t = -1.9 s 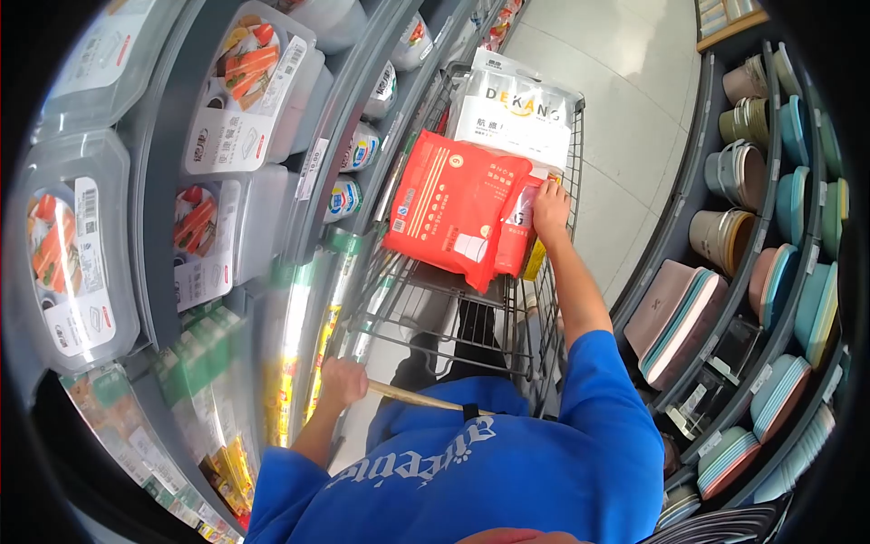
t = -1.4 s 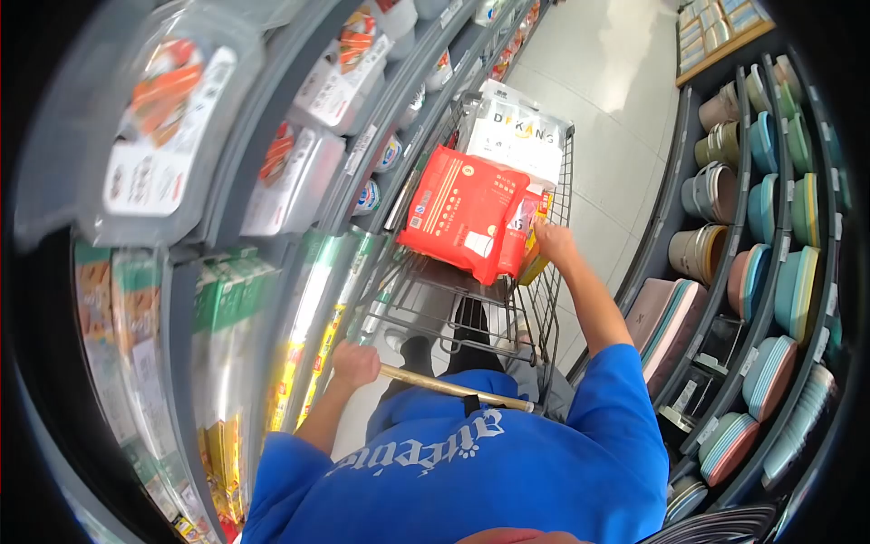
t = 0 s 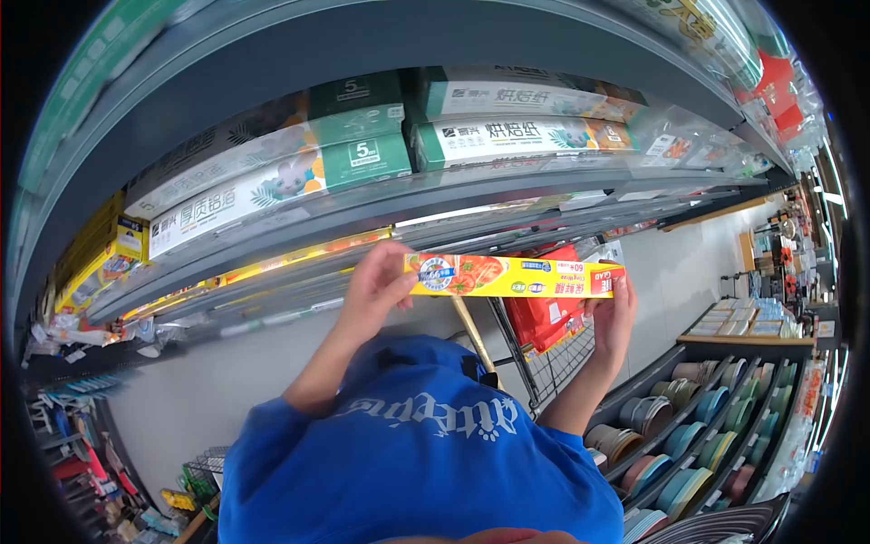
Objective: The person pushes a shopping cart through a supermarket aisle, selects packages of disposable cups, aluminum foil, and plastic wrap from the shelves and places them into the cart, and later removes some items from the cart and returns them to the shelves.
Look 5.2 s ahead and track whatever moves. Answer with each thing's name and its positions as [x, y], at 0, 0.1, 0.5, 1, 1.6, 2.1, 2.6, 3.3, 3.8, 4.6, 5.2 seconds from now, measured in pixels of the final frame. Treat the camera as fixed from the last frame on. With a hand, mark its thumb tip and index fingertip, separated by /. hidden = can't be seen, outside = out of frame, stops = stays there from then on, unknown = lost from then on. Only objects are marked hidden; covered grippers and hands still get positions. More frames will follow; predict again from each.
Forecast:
yellow Glad plastic wrap box: [514, 277] [517, 282] [556, 306] [384, 289] [305, 280] [277, 264] [293, 258] [328, 268] [388, 300] [383, 324] [379, 324]
yellow Glad plastic wrap box: hidden hidden hidden hidden hidden hidden hidden hidden [308, 253] [295, 255] [290, 255]
left hand: [414, 275]/[411, 255] [420, 286]/[415, 265] [465, 360]/[478, 319] [432, 323]/[419, 285] [299, 298]/[292, 282] [224, 286]/[199, 282] [238, 277]/[204, 269] [257, 280]/[229, 267] [254, 287]/[243, 269] [237, 275]/[223, 262] [234, 271]/[228, 261]
right hand: [621, 275]/[604, 263] [629, 274]/[610, 259] [638, 273]/[636, 243] [471, 340]/[475, 289] [397, 285]/[396, 234] [371, 244]/[377, 217] [384, 238]/[388, 217] [452, 264]/[441, 237] [500, 291]/[480, 276] [481, 306]/[466, 289] [478, 303]/[461, 286]

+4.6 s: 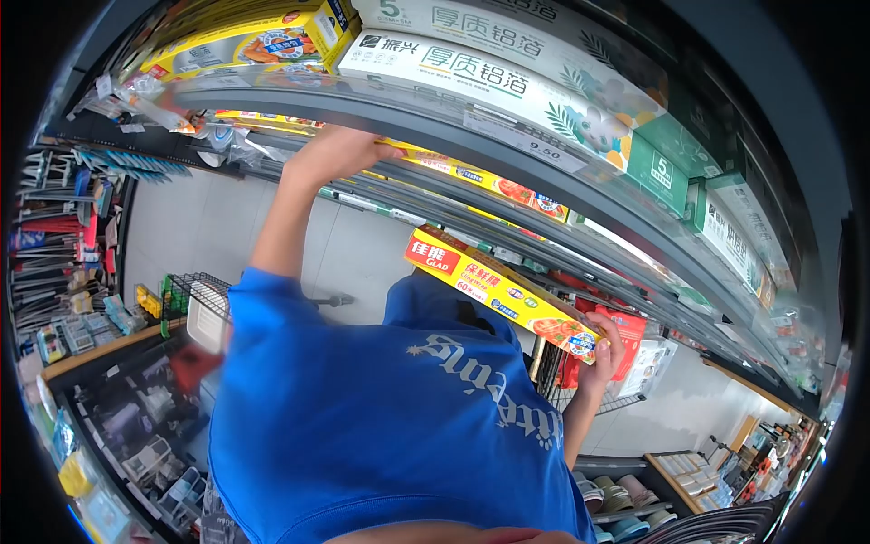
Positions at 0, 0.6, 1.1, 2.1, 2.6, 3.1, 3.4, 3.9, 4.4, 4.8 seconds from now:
yellow Glad plastic wrap box: [503, 292] [501, 291] [500, 292] [502, 287] [513, 250] [464, 200] [460, 179] [459, 172] [464, 175] [480, 181]
left hand: [396, 150]/[388, 127] [400, 145]/[397, 131] [406, 149]/[403, 127] [416, 161]/[415, 141] [397, 151]/[402, 130] [367, 154]/[356, 115] [390, 147]/[369, 124] [369, 131]/[374, 127] [386, 138]/[381, 129] [398, 152]/[373, 131]
right hand: [601, 341]/[592, 315] [603, 338]/[592, 310] [601, 341]/[591, 313] [603, 334]/[593, 307] [631, 323]/[623, 284] [580, 251]/[591, 227] [551, 234]/[592, 209] [553, 203]/[572, 185] [548, 221]/[582, 193] [539, 252]/[596, 227]

